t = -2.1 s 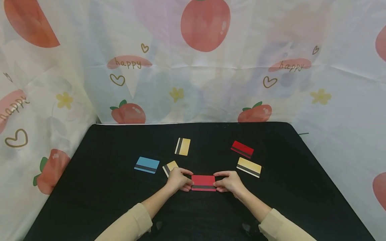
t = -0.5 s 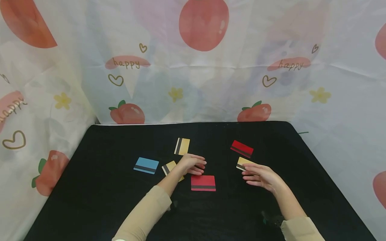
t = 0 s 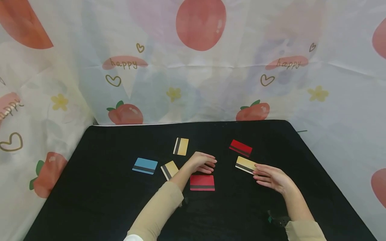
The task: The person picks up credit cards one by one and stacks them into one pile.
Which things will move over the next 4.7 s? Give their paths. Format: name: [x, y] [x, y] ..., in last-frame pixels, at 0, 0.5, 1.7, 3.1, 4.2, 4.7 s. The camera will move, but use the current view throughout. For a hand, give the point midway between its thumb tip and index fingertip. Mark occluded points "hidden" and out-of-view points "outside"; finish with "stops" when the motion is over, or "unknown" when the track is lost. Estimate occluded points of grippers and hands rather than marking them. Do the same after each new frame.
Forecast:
gold credit card: [247, 166] [247, 166] [249, 166] [247, 167] [240, 164] [234, 164]
left hand: [222, 160] [230, 159] [244, 157] [244, 162] [236, 159] [230, 159]
right hand: [263, 166] [270, 165] [271, 165] [266, 165] [256, 163] [253, 163]

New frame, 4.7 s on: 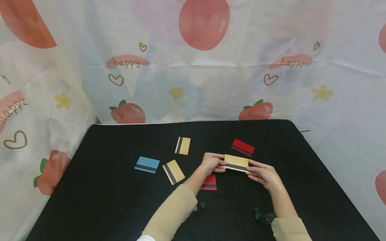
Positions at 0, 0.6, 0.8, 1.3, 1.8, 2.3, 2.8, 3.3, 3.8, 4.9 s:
gold credit card: [236, 163] [227, 163] [225, 163] [217, 165] [211, 169] [205, 175] [204, 178] [203, 179] stops
left hand: [232, 159] [224, 159] [221, 159] [213, 161] [207, 166] [201, 170] [200, 174] stops
right hand: [255, 163] [246, 162] [243, 162] [236, 163] [229, 167] [223, 171] [221, 174] [221, 176] stops

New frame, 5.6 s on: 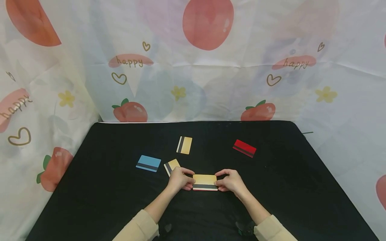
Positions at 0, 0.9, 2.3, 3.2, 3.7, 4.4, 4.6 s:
left hand: [202, 176] [199, 174] [170, 168] [171, 167] [172, 167] stops
right hand: [221, 179] [222, 173] [194, 161] [190, 162] [189, 162] [188, 164] [187, 165]

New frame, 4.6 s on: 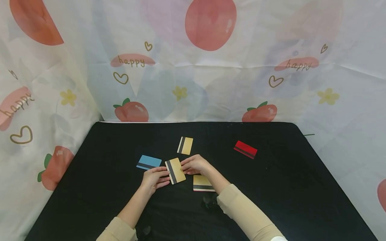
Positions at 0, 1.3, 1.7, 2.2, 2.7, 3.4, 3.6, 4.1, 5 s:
gold credit card: [176, 171] [180, 169] [183, 175] [186, 180] [187, 173] [189, 162] [193, 163] [200, 167] [205, 177]
left hand: [175, 169] [179, 166] [180, 166] [183, 175] [184, 170] [187, 162] [191, 163] [198, 166] [202, 175]
right hand: [187, 166] [192, 163] [193, 167] [195, 172] [196, 162] [208, 159] [211, 161] [218, 166] [224, 176]

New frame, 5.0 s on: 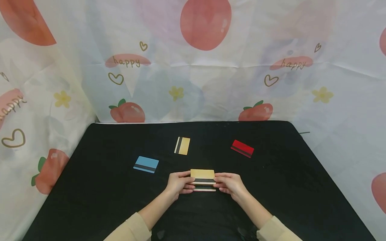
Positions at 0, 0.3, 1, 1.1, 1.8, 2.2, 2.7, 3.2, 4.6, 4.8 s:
gold credit card: [203, 177] [203, 180] [203, 183] [203, 183] [203, 183] [203, 184] [202, 185] [202, 185] [211, 179] [211, 179]
left hand: [199, 175] [200, 176] [200, 179] [201, 179] [201, 178] [202, 178] [201, 179] [201, 179] [210, 154] [213, 150]
right hand: [221, 176] [221, 179] [221, 182] [221, 182] [221, 179] [221, 179] [221, 180] [221, 180] [251, 158] [258, 155]

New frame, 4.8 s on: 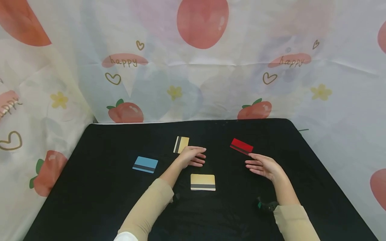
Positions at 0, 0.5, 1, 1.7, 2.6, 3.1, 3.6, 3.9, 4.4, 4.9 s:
dark red credit card: [242, 147] [242, 147] [242, 147] [242, 147] [240, 149] [237, 152] [237, 152] [234, 150] [230, 150] [222, 152]
left hand: [212, 149] [219, 143] [227, 138] [234, 137] [236, 143] [235, 149] [234, 150] [232, 149] [228, 149] [219, 150]
right hand: [257, 154] [263, 151] [266, 148] [267, 146] [264, 148] [260, 149] [256, 152] [251, 151] [249, 151] [241, 153]

